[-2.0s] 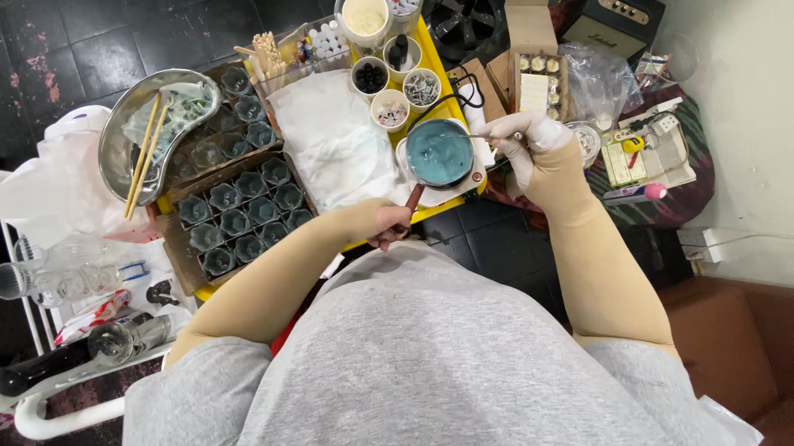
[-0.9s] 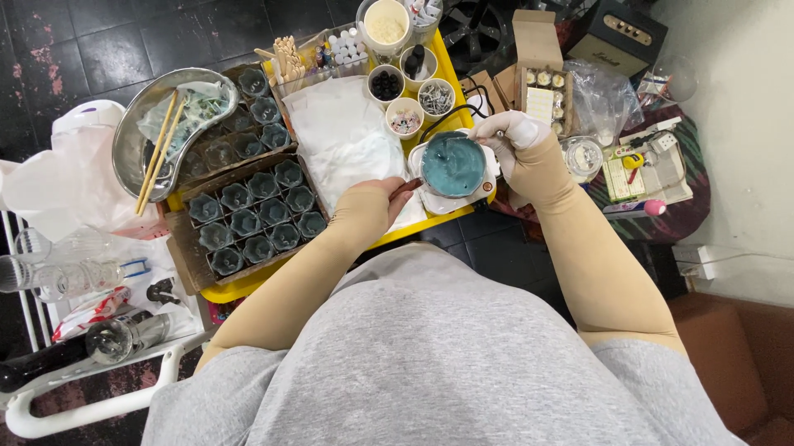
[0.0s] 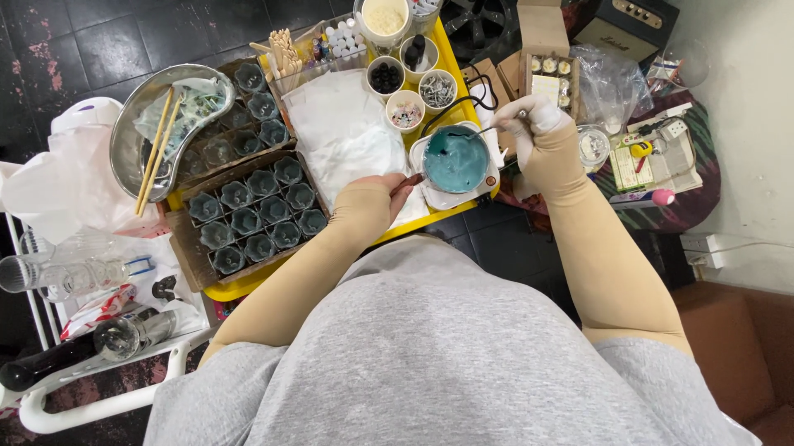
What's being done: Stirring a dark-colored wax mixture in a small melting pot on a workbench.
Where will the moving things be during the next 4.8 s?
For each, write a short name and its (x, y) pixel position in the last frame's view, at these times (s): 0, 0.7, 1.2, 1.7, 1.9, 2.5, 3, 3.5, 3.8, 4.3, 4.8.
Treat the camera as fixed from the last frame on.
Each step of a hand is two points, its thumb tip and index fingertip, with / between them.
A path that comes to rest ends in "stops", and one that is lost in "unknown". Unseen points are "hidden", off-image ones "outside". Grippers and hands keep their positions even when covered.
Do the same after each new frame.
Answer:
small metal melting pot with brown handle: (455, 160) (456, 160) (455, 158) (454, 157) (453, 158) (451, 153) (446, 145) (441, 167) (449, 161) stops
long thin metal stirring spoon: (491, 128) (493, 121) (505, 147) (486, 184) (475, 189) (450, 175) (433, 153) (423, 119) (440, 106) (480, 99) (486, 145)
right hand: (505, 116)/(507, 114) (508, 104)/(509, 104) (518, 129)/(522, 132) (487, 175)/(492, 175) (466, 185)/(474, 185) (440, 173)/(448, 171) (423, 152)/(430, 152) (417, 107)/(429, 107) (440, 79)/(449, 80) (495, 71)/(504, 72) (490, 138)/(489, 137)

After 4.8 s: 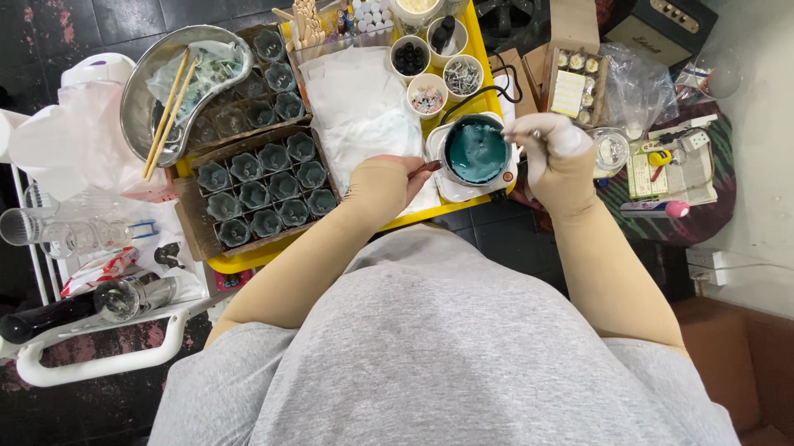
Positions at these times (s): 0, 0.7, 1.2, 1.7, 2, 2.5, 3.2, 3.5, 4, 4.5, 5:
long thin metal stirring spoon: (515, 135) (533, 123) (516, 166) (494, 134) (514, 139) (494, 179) (487, 135) (511, 127) (528, 146) (450, 186) (495, 199)
right hand: (520, 128)/(520, 126) (556, 109)/(563, 108) (528, 161)/(532, 160) (489, 129)/(493, 126) (519, 131)/(520, 131) (481, 177)/(487, 176) (481, 130)/(481, 129) (539, 114)/(542, 111) (559, 138)/(562, 138) (447, 211)/(433, 205) (510, 214)/(505, 213)

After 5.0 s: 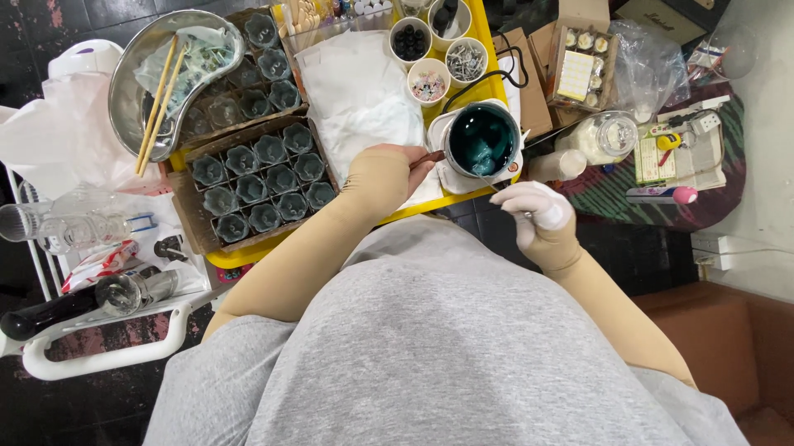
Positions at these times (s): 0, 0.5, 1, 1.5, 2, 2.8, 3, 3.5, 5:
long thin metal stirring spoon: (499, 191) (549, 138) (544, 143) (530, 177) (540, 116) (557, 111) (568, 110) (550, 125) (552, 123)
right hand: (514, 206)/(509, 206) (591, 136)/(596, 134) (575, 143)/(581, 140) (552, 175)/(562, 174) (579, 107)/(582, 105) (600, 93)/(601, 97) (617, 94)/(617, 100) (588, 97)/(591, 104) (609, 95)/(608, 101)

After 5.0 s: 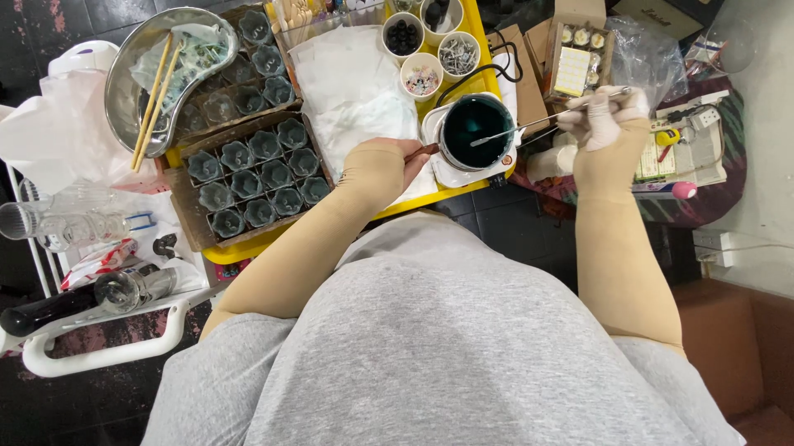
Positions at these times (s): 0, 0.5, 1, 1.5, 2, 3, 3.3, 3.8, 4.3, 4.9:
long thin metal stirring spoon: (548, 118) (584, 114) (592, 114) (615, 104) (570, 98) (585, 108) (597, 104) (561, 127) (571, 124) (572, 84)
right hand: (605, 88)/(604, 94) (642, 88)/(644, 97) (649, 91)/(651, 99) (683, 80)/(684, 88) (603, 73)/(611, 79) (653, 84)/(650, 87) (675, 83)/(670, 84) (617, 118)/(604, 123) (634, 120)/(631, 122) (611, 62)/(616, 67)

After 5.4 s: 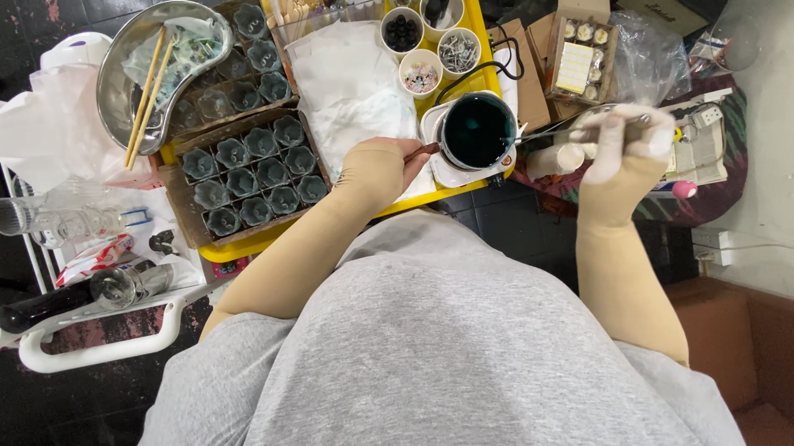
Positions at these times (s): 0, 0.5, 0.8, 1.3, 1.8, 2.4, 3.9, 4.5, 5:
long thin metal stirring spoon: (571, 129) (554, 112) (536, 128) (522, 156) (530, 142) (472, 163) (531, 71) (540, 141) (543, 127)
right hand: (612, 112)/(617, 118) (576, 110)/(586, 111) (554, 120)/(560, 121) (528, 146)/(531, 148) (533, 132)/(541, 132) (464, 162)/(472, 155) (539, 29)/(557, 39) (550, 125)/(569, 131) (577, 116)/(588, 122)

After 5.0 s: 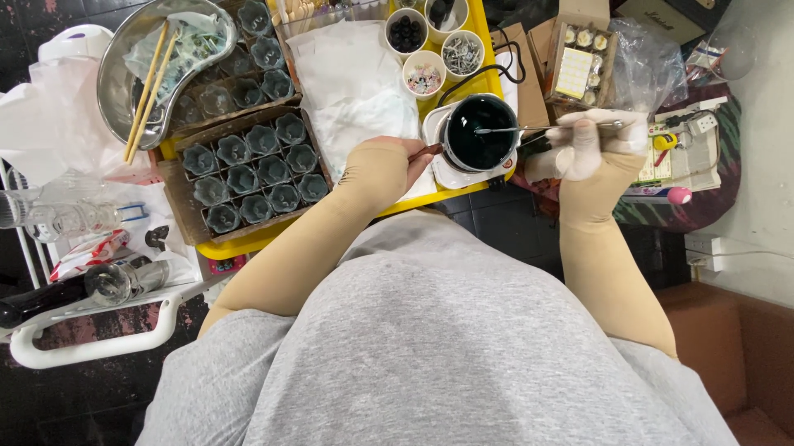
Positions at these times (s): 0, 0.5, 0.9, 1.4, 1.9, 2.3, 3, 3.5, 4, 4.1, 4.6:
small metal melting pot with brown handle: (480, 133) (480, 133) (481, 135) (481, 134) (480, 134) (475, 148) (470, 144) (476, 136) stops
long thin metal stirring spoon: (546, 128) (580, 145) (588, 151) (581, 135) (582, 128) (404, 89) (427, 87) (487, 70) (536, 103) (537, 111) (492, 141)
right hand: (579, 117)/(590, 123) (618, 134)/(628, 143) (629, 142)/(640, 151) (628, 119)/(636, 132) (630, 104)/(632, 110) (393, 110)/(401, 87) (370, 50)/(381, 39) outside/(484, 5) (557, 77)/(565, 85) (556, 92)/(566, 98) (495, 145)/(504, 144)

